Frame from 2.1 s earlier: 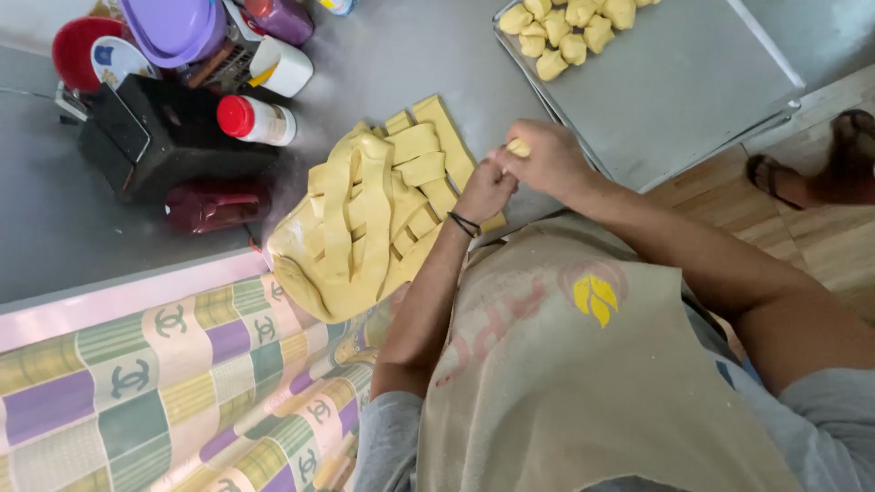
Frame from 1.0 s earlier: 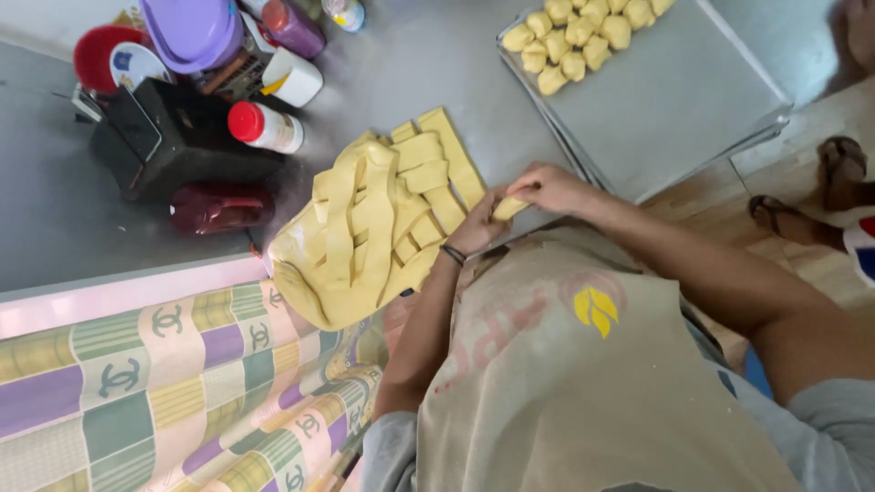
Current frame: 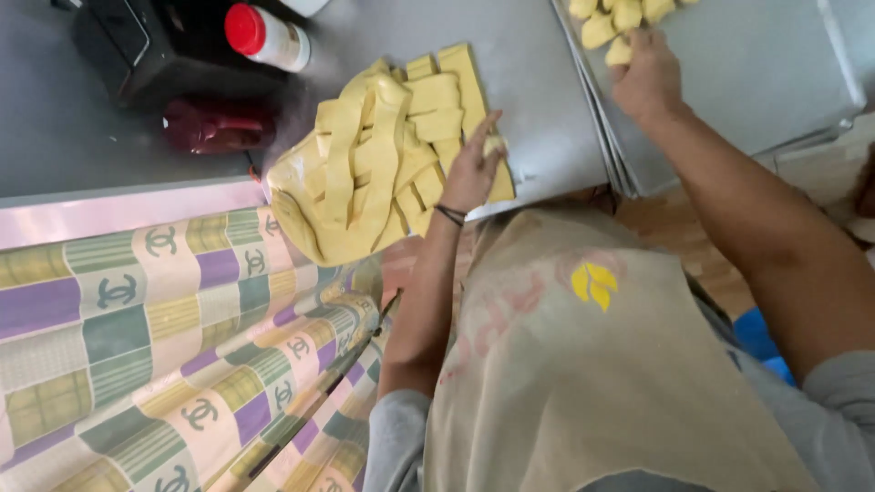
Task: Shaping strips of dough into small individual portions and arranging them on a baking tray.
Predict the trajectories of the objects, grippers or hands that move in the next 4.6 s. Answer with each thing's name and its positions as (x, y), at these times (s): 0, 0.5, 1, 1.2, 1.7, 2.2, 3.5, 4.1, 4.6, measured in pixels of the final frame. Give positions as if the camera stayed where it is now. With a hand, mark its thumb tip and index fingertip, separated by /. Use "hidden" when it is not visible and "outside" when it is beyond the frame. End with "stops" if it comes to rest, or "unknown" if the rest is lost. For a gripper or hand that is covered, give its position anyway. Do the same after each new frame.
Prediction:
long yellow dough strip: (494, 148) (510, 182) (490, 188) (493, 206) (501, 206) (499, 159) (515, 182) (514, 172) (498, 168)
small dough portion: hidden hidden (493, 161) (502, 150) (646, 54) (633, 45) stops
left hand: (500, 148)/(496, 113) (529, 195)/(530, 160) (498, 174)/(481, 108) (508, 164)/(515, 151) (459, 201)/(449, 163) (512, 159)/(495, 92) (491, 140)/(490, 111) (516, 192)/(522, 153) (513, 158)/(520, 140)
right hand: (622, 66)/(629, 37) (513, 171)/(509, 169) (482, 171)/(474, 142) (501, 155)/(495, 142) (630, 75)/(648, 46) (527, 111)/(526, 106) (676, 21)/(682, 19) (531, 162)/(528, 155) (510, 147)/(506, 131)

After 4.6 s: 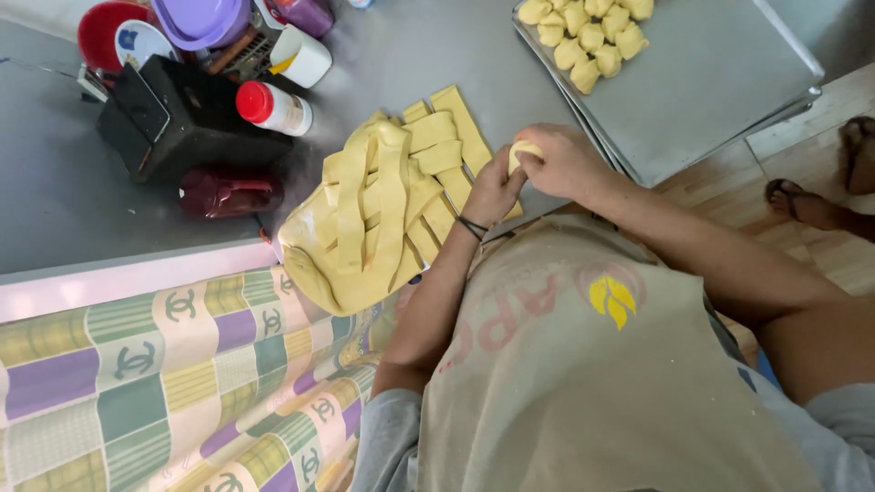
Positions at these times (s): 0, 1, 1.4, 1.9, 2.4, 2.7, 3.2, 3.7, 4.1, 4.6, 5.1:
long yellow dough strip: (513, 178) (516, 178) (509, 188) (523, 192) (521, 180) (521, 169) (503, 189) (542, 164) (526, 133) (530, 148) (500, 198)
small dough portion: (524, 150) (658, 16) stops
small dough portion: hidden hidden hidden (536, 136) outside (677, 5) (677, 5) (677, 5) (677, 5) (677, 5) hidden
small dough portion: hidden hidden hidden hidden hidden hidden hidden (558, 94) outside outside hidden
left hand: (525, 168)/(527, 151) (528, 178)/(496, 127) (505, 196)/(499, 132) (534, 159)/(541, 162) (529, 168)/(515, 130) (527, 171)/(502, 122) (494, 191)/(490, 124) (540, 144)/(551, 130) (533, 132)/(536, 103) (546, 153)/(519, 87) (501, 174)/(468, 102)
right hand: (522, 154)/(515, 141) (536, 132)/(527, 132) (512, 199)/(485, 167) (515, 138)/(533, 129) outside (588, 59)/(596, 48) (505, 198)/(479, 157) (528, 117)/(538, 105) outside (523, 141)/(519, 142) (490, 170)/(482, 144)

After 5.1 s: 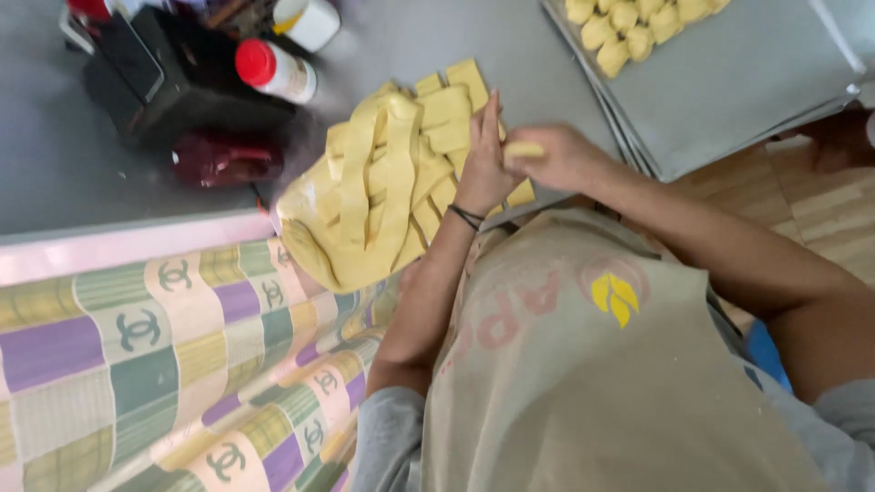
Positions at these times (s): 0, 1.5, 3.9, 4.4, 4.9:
long yellow dough strip: (396, 171) (396, 171) (439, 187) (497, 192) (505, 181)
small dough portion: (524, 150) (622, 80) stops
small dough portion: hidden (551, 152) hidden (646, 67) (646, 67)
left hand: (520, 167)/(493, 90) (546, 183)/(542, 119) (392, 234)/(393, 222) (397, 201)/(404, 191) (497, 201)/(481, 175)
right hand: (510, 164)/(504, 136) (551, 147)/(539, 133) (446, 128)/(438, 123) (566, 138)/(556, 129) (514, 138)/(522, 111)

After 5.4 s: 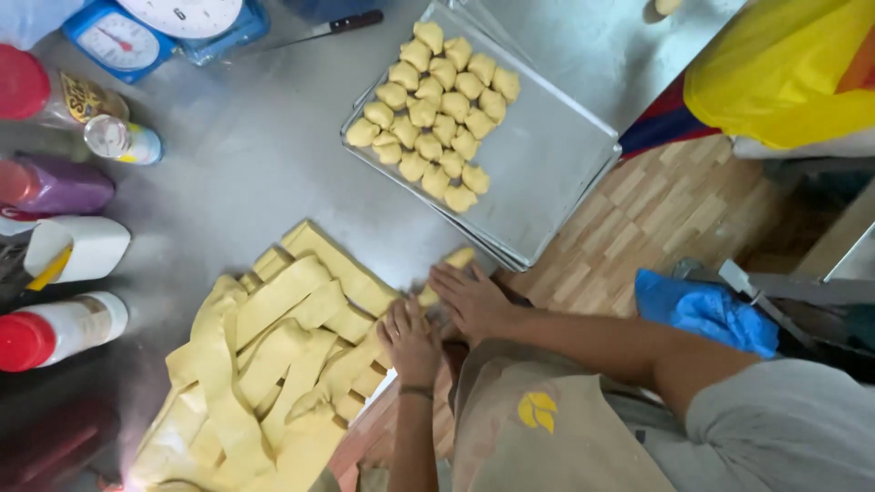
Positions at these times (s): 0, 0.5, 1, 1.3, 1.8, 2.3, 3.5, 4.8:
long yellow dough strip: (390, 335) (412, 302) (415, 307) (410, 301) (422, 315) (420, 336) (446, 310) (467, 332)
left hand: (439, 324)/(413, 298) (423, 329)/(405, 309) (426, 340)/(407, 322) (415, 313)/(400, 311) (404, 328)/(401, 317) (414, 337)/(391, 289) (445, 311)/(428, 267) (468, 330)/(480, 323)
right hand: (444, 308)/(426, 282) (451, 301)/(435, 278) (434, 284)/(421, 266) (392, 269)/(379, 242) (450, 274)/(445, 268) (426, 325)/(398, 316) (486, 167)/(492, 166) (448, 231)/(455, 208)

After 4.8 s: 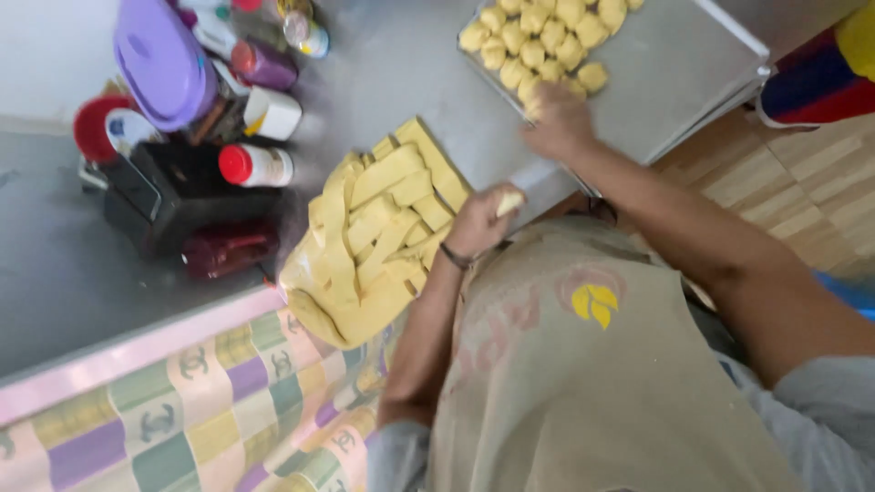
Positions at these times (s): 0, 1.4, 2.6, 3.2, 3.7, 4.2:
long yellow dough strip: (509, 204) (480, 196) (504, 205) (486, 227) (468, 217) (502, 195)
small dough portion: hidden (488, 176) (631, 39) stops
small dough portion: hidden hidden hidden (491, 170) outside (652, 7)
left hand: (513, 206)/(524, 202) (496, 199)/(497, 185) (507, 225)/(504, 180) (495, 186)/(503, 174) (439, 197)/(430, 168) (520, 186)/(490, 135)
right hand: (526, 124)/(538, 102) (484, 184)/(484, 174) (507, 181)/(502, 183) (464, 176)/(478, 169) (673, 8)/outside (499, 177)/(494, 188)

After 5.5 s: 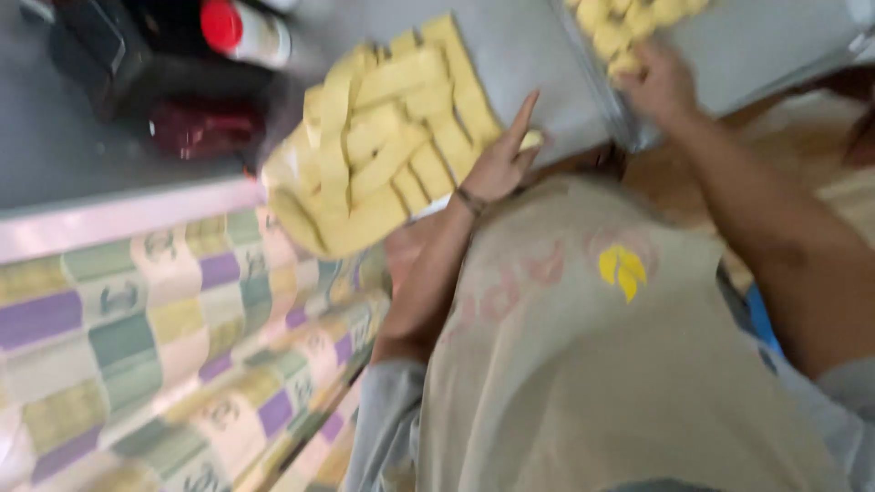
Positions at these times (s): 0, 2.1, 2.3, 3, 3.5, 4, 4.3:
long yellow dough strip: (529, 141) (464, 146) (464, 146) (464, 146) (509, 142) (525, 108) (500, 113)
left hand: (536, 149)/(533, 94) (450, 276)/(485, 250) (424, 196)/(447, 153) (418, 87)/(386, 32) (507, 166)/(502, 134) (538, 128)/(531, 104) (487, 153)/(485, 124)

